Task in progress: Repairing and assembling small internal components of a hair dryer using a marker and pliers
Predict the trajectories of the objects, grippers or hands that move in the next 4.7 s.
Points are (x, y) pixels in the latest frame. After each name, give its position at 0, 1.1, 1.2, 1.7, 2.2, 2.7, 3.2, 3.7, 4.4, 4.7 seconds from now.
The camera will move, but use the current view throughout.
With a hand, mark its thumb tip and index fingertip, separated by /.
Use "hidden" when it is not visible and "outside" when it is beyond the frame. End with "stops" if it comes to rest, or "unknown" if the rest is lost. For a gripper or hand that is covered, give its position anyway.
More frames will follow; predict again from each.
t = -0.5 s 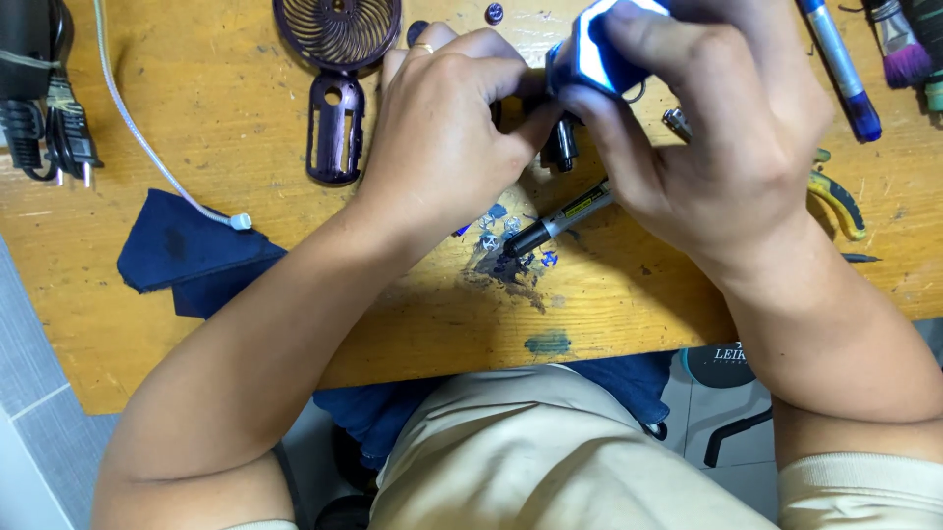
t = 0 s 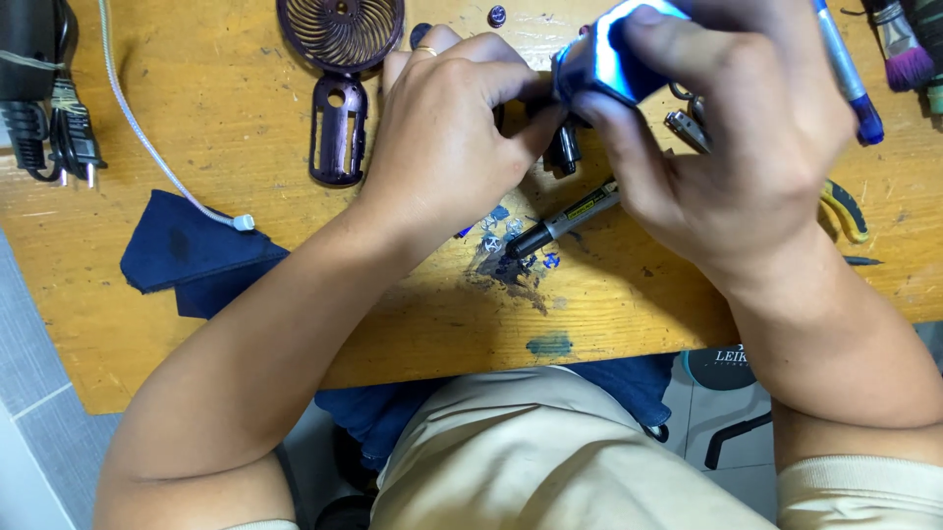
blue hexagonal metal block with two holes: (613, 56) (607, 57) (618, 57) (607, 59) outside (586, 143) (583, 168) stops
small dark motor rotor with metal shaft: hidden hidden hidden hidden (553, 61) (468, 135) (493, 162) (505, 172) (535, 217) (551, 228)
left hand: (567, 112)/(551, 113) (569, 114)/(546, 119) (570, 114)/(554, 106) (566, 117)/(546, 115) (551, 81)/(561, 35) (463, 166)/(478, 108) (484, 194)/(504, 137) (491, 190)/(524, 157) (507, 215)/(545, 205) (526, 218)/(561, 205)
right hand: (592, 84)/(653, 24) (586, 79)/(631, 26) (602, 82)/(660, 22) (591, 89)/(636, 32) (805, 35)/outside (597, 178)/(593, 64) (587, 201)/(574, 119) (583, 225)/(606, 104) (541, 246)/(573, 180) (561, 235)/(545, 187)

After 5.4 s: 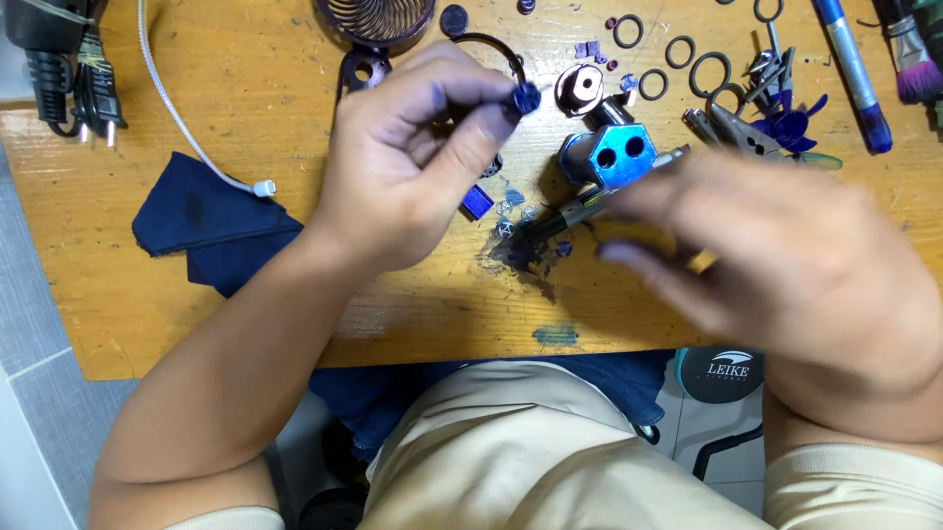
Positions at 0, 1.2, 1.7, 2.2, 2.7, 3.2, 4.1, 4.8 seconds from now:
blue hexagonal metal block with two holes: (609, 156) (609, 156) (609, 156) (609, 156) (609, 156) (609, 156) (586, 207) (586, 206)
small dark motor rotor with metal shaft: (525, 99) (516, 88) (519, 90) (520, 94) (601, 195) (607, 188) (589, 248) (582, 229)
black and silver marker: (581, 209) (531, 236) (529, 232) (522, 217) hidden hidden (672, 189) (684, 188)
left hand: (504, 112)/(516, 101) (489, 99)/(502, 87) (493, 104)/(505, 94) (496, 103)/(513, 89) (580, 198)/(600, 199) (585, 187)/(599, 189) (566, 235)/(581, 230) (555, 222)/(563, 212)
right hand: (607, 255)/(612, 214) (580, 255)/(583, 249) (569, 234)/(563, 212) (536, 249)/(557, 219) (548, 244)/(558, 222) (573, 272)/(574, 219) (619, 222)/(612, 201) (622, 224)/(621, 190)

